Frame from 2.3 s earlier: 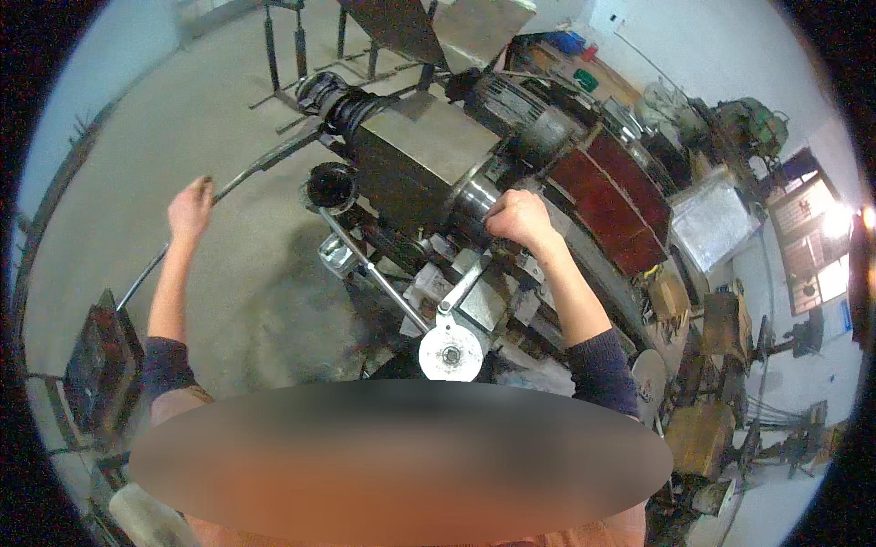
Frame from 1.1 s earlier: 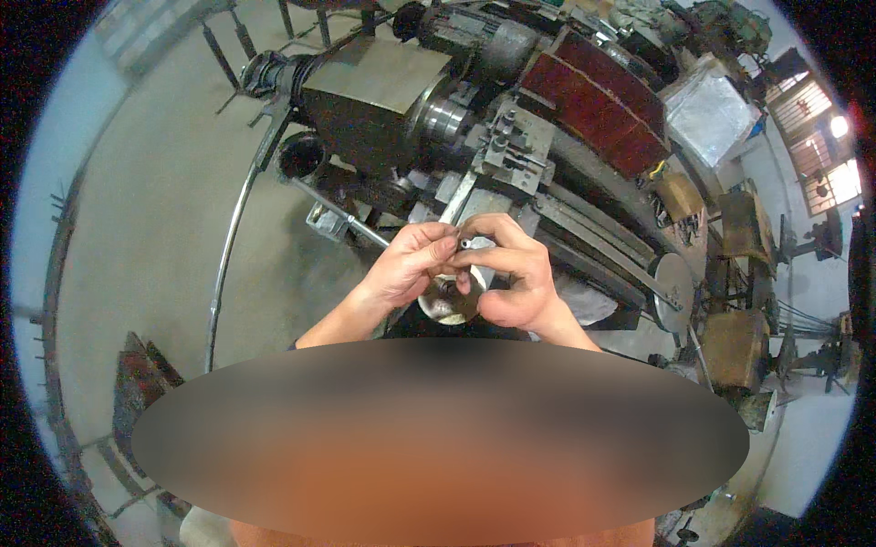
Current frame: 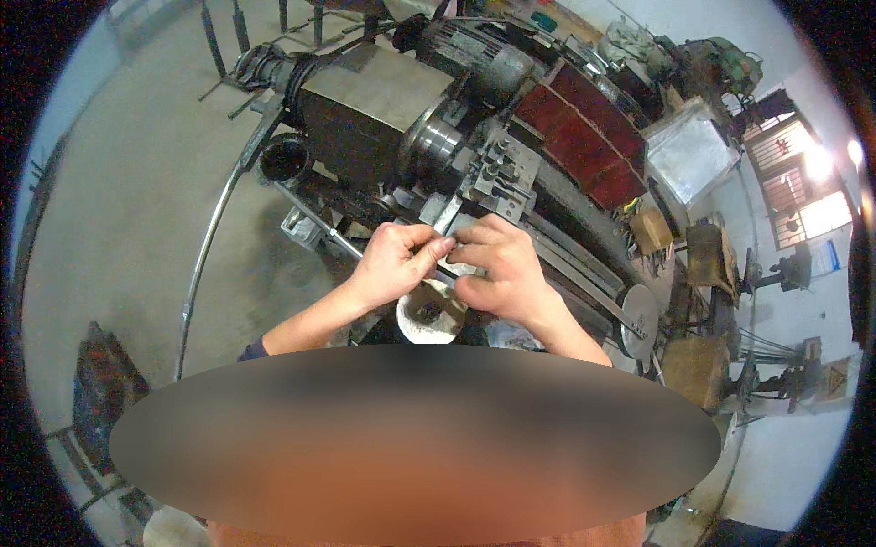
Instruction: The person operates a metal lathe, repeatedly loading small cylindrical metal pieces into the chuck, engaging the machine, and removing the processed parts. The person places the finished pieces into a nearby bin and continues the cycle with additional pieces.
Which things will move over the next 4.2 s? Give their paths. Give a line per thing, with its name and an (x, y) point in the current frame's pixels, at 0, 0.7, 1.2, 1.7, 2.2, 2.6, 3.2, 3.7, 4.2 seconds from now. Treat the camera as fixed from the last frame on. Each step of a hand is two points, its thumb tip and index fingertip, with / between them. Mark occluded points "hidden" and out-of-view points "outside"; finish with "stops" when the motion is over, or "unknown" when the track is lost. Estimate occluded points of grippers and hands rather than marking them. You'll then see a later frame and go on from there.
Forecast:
long curved steel lever: (215, 222) (215, 222) (177, 263) (166, 178) (181, 191) stops
steel lever with bright disc: (342, 242) (342, 242) (342, 242) (342, 242) (342, 242) (342, 242) (346, 252) (322, 266) (305, 308)
steel lever with large gray disc: (657, 369) hidden hidden hidden (660, 357) (652, 370) (632, 382) (647, 377) (634, 383)
lathe tool slide block: (501, 174) hidden hidden hidden (493, 181) (475, 180) (495, 176) (497, 180) (495, 193)
small hollow metal cylinder: (452, 246) (457, 156) (457, 159) (459, 156) hidden hidden hidden hidden hidden
left hand: (448, 242)/(440, 254) (183, 256)/(173, 245) (180, 277)/(175, 274) (170, 197)/(163, 185) (273, 223)/(272, 214) (276, 195)/(275, 206) (296, 195)/(297, 196) (250, 214)/(247, 209) (221, 286)/(214, 282)
right hand: (464, 278)/(457, 262) (464, 172)/(468, 162) (467, 168)/(469, 161) (468, 172)/(463, 155) (630, 335)/(637, 321) (649, 383)/(657, 376) (620, 402)/(627, 408) (642, 392)/(647, 396) (623, 405)/(627, 416)

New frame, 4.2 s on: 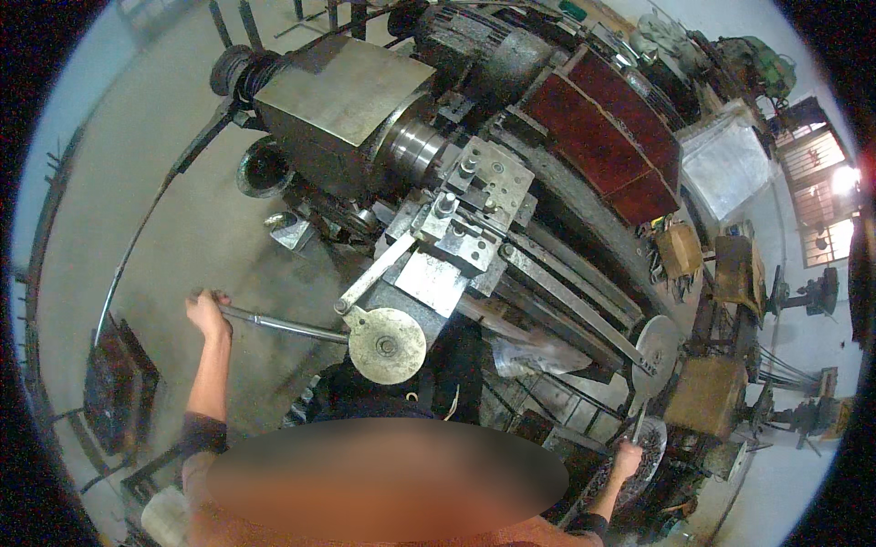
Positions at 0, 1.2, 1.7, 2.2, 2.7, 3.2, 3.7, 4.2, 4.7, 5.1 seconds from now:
long curved steel lever: (145, 219) (145, 219) (145, 219) (145, 219) (178, 259) (193, 216) (189, 196) (187, 194) (181, 243) (181, 243)
steel lever with large gray disc: (641, 418) (673, 404) stops
small hollow metal cylinder: hidden hidden hidden hidden hidden hidden hidden hidden (567, 449) (506, 390)
left hand: (209, 290)/(203, 286) (253, 236)/(245, 230) (293, 227)/(287, 226) (211, 175)/(210, 163) (197, 273)/(184, 283) (203, 229)/(202, 227) (203, 203)/(206, 206) (203, 200)/(197, 208) (235, 214)/(239, 188) (509, 378)/(500, 393)
right hand: (626, 439)/(629, 451) (669, 408)/(686, 404) (642, 406)/(648, 399) (467, 169)/(462, 143) (433, 163)/(447, 156) (644, 198)/(654, 163) (543, 466)/(549, 464) (524, 438)/(531, 435) (548, 464)/(557, 450) (501, 477)/(495, 396)

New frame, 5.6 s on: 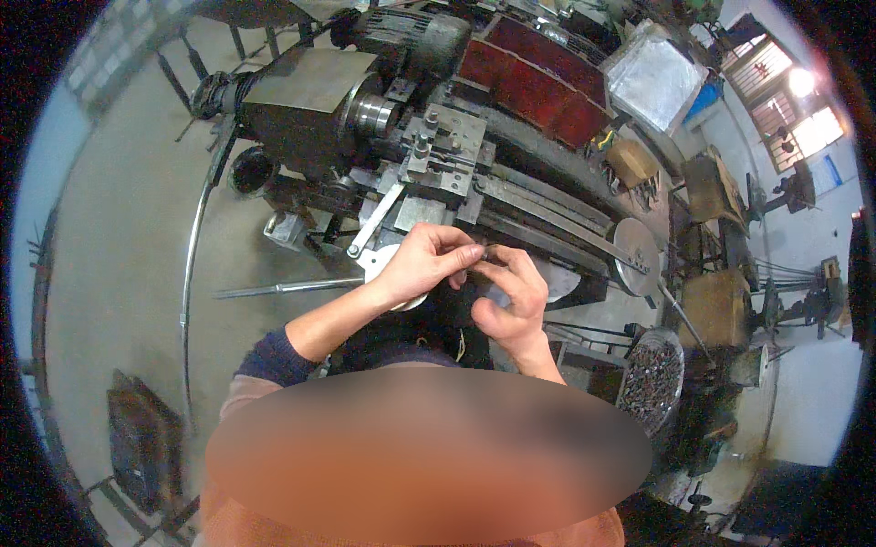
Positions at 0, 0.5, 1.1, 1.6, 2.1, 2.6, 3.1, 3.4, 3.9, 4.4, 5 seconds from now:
long curved steel lever: (193, 239) (193, 239) (193, 239) (193, 239) (193, 239) (193, 239) (193, 239) (193, 239) (193, 239) (195, 271) (195, 278)
small hollow metal cylinder: (485, 254) (435, 230) (430, 231) (435, 240) (436, 244) (437, 245) (441, 247) (440, 244) (441, 213) (418, 166) (402, 132)
left hand: (480, 250)/(478, 258) (423, 215)/(434, 248) (414, 222)/(438, 249) (432, 235)/(423, 251) (437, 245)/(417, 256) (424, 229)/(419, 260) (429, 236)/(423, 265) (431, 238)/(427, 265) (356, 223)/(352, 221) (193, 299)/(188, 293) (205, 300)/(189, 296)
right hand: (479, 298)/(482, 261) (445, 279)/(438, 239) (441, 274)/(431, 240) (443, 285)/(432, 248) (439, 287)/(433, 260) (443, 297)/(436, 257) (448, 301)/(436, 257) (447, 303)/(437, 260) (454, 253)/(447, 223) (407, 134)/(411, 131) (419, 137)/(411, 130)

